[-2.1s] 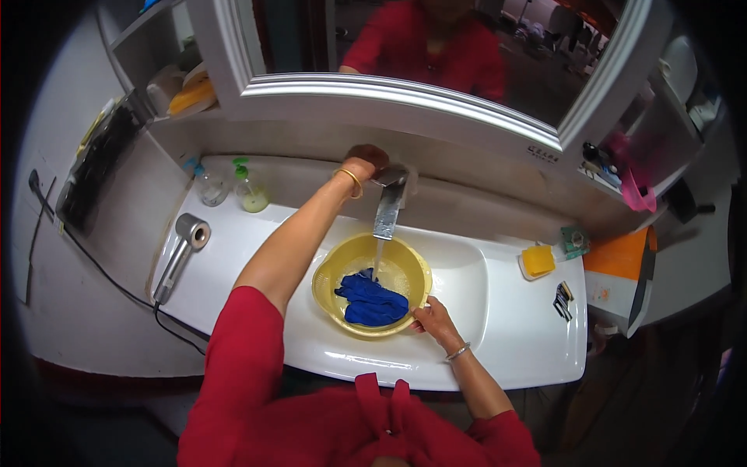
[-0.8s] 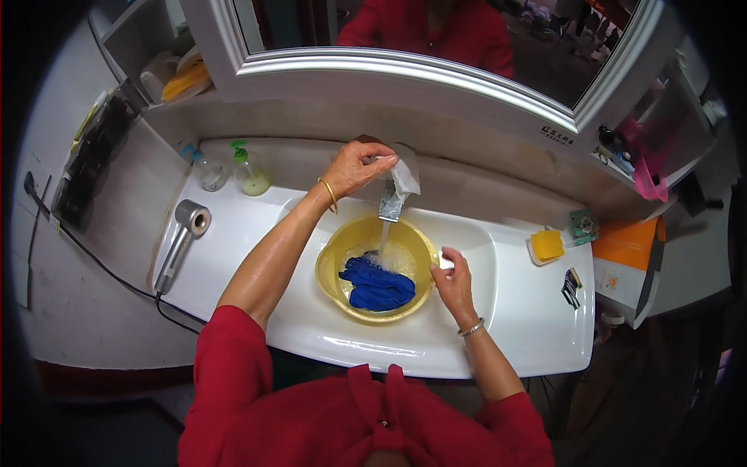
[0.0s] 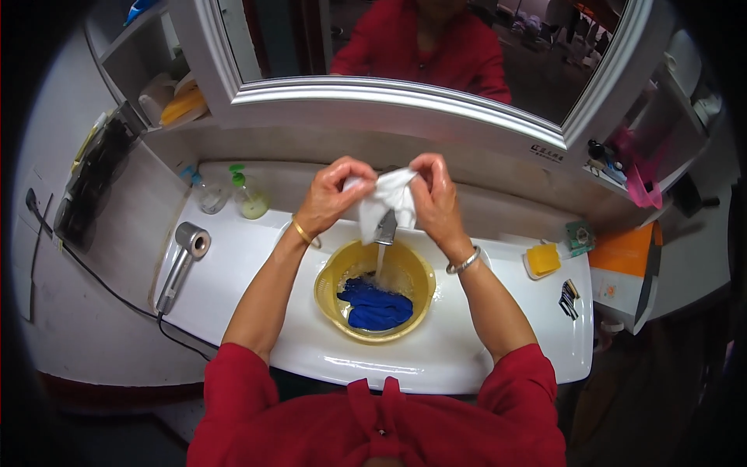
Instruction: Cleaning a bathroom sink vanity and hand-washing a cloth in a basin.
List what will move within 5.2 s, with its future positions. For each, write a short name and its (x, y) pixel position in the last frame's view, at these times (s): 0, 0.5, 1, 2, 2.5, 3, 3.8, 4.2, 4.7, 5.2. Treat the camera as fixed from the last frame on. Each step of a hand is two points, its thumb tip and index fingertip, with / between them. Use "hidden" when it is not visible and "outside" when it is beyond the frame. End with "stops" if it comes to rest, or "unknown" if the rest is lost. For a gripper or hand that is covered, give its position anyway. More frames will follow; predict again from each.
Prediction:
blue cloth: (376, 305) (376, 305) (378, 306) (375, 287) (391, 296) (380, 293) (387, 300) (384, 296) (397, 314) (362, 291)
left hand: (370, 184)/(368, 179) (367, 219)/(380, 198) (366, 281)/(369, 271) (342, 293)/(352, 280) (399, 298)/(398, 276) (365, 277)/(370, 270) (388, 282)/(388, 280) (362, 298)/(368, 280) (407, 324)/(413, 308) (321, 254)/(363, 250)
right hand: (418, 178)/(418, 168) (416, 209)/(411, 207) (400, 294)/(402, 291) (393, 290)/(393, 274) (406, 275)/(392, 277) (395, 275)/(387, 276) (401, 273)/(386, 276) (392, 296)/(401, 283) (402, 285)/(382, 289) (393, 281)/(356, 275)

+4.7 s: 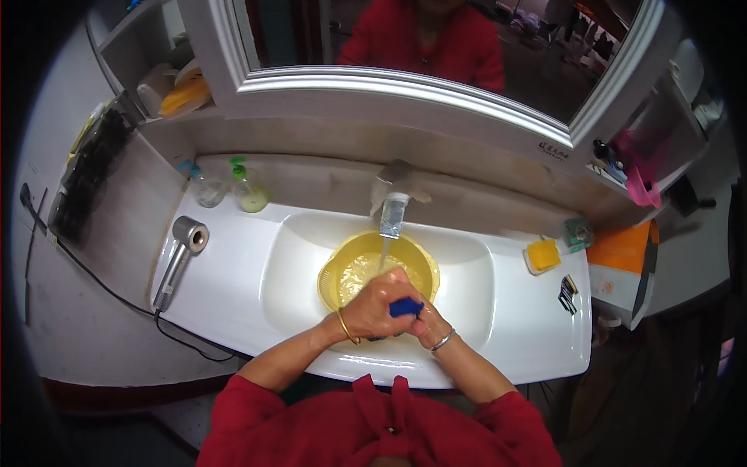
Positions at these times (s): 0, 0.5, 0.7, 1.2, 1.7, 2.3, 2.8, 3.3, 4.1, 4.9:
blue cloth: (403, 308) (364, 284) (365, 291) (370, 284) (376, 286) (359, 291) (371, 298) (373, 301) (369, 293) (402, 298)
left hand: (412, 318)/(418, 302) (323, 247)/(366, 243) (364, 254)/(370, 252) (378, 268)/(372, 259) (383, 272)/(373, 263) (353, 284)/(339, 278) (374, 312)/(374, 291) (374, 312)/(373, 290) (372, 298)/(370, 275) (426, 292)/(423, 286)
right hand: (405, 278)/(384, 282) (397, 274)/(359, 269) (380, 283)/(360, 284) (359, 294)/(368, 281) (395, 280)/(373, 284) (409, 292)/(405, 295) (425, 261)/(425, 267) (421, 251)/(418, 250) (390, 277)/(394, 272) (402, 260)/(388, 261)

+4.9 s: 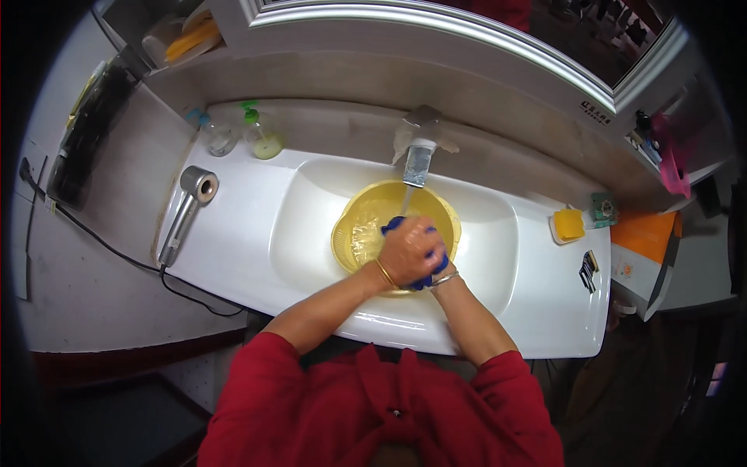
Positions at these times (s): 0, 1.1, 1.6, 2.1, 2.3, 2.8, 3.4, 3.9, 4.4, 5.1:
blue cloth: (418, 255) (418, 236) (393, 237) (387, 240) (392, 241) (401, 244) (415, 221) (408, 236) (399, 228) (392, 246)
left hand: (445, 249)/(443, 242) (425, 243)/(424, 227) (392, 269)/(406, 225) (392, 263)/(408, 231) (391, 269)/(410, 237) (386, 282)/(410, 237) (377, 197)/(372, 193) (385, 258)/(381, 243) (392, 243)/(409, 213) (368, 208)/(365, 201)
right hand: (420, 214)/(405, 214) (421, 215)/(408, 211) (409, 245)/(422, 210) (389, 268)/(398, 234) (396, 264)/(404, 236) (407, 243)/(413, 233) (452, 217)/(455, 209) (430, 246)/(433, 235) (422, 230)/(409, 244) (410, 223)/(385, 222)

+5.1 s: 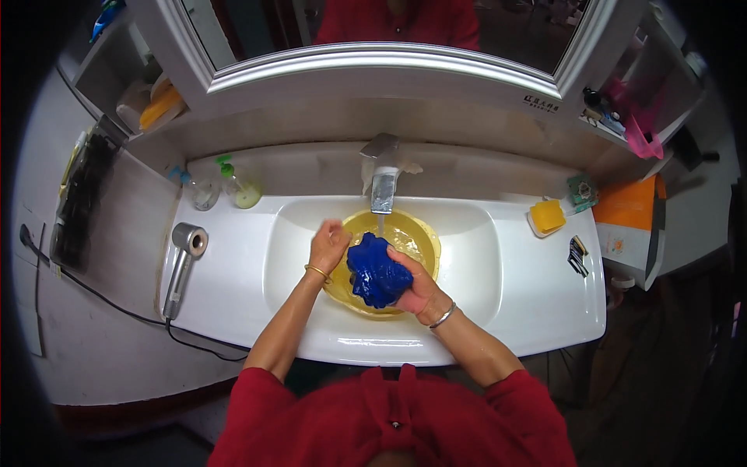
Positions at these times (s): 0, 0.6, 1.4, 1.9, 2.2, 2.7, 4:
blue cloth: (377, 272) (390, 255) (369, 260) (388, 291) (391, 286) (372, 268) (375, 265)
left hand: (352, 238)/(349, 233) (327, 204)/(325, 188) (382, 237)/(368, 229) (404, 298)/(403, 279) (410, 327)/(409, 316) (352, 233)/(355, 247) (327, 241)/(345, 260)
right hand: (390, 248)/(368, 251) (416, 234)/(381, 231) (364, 286)/(368, 267) (395, 283)/(374, 269) (398, 252)/(389, 258) (379, 259)/(380, 253) (405, 247)/(402, 238)

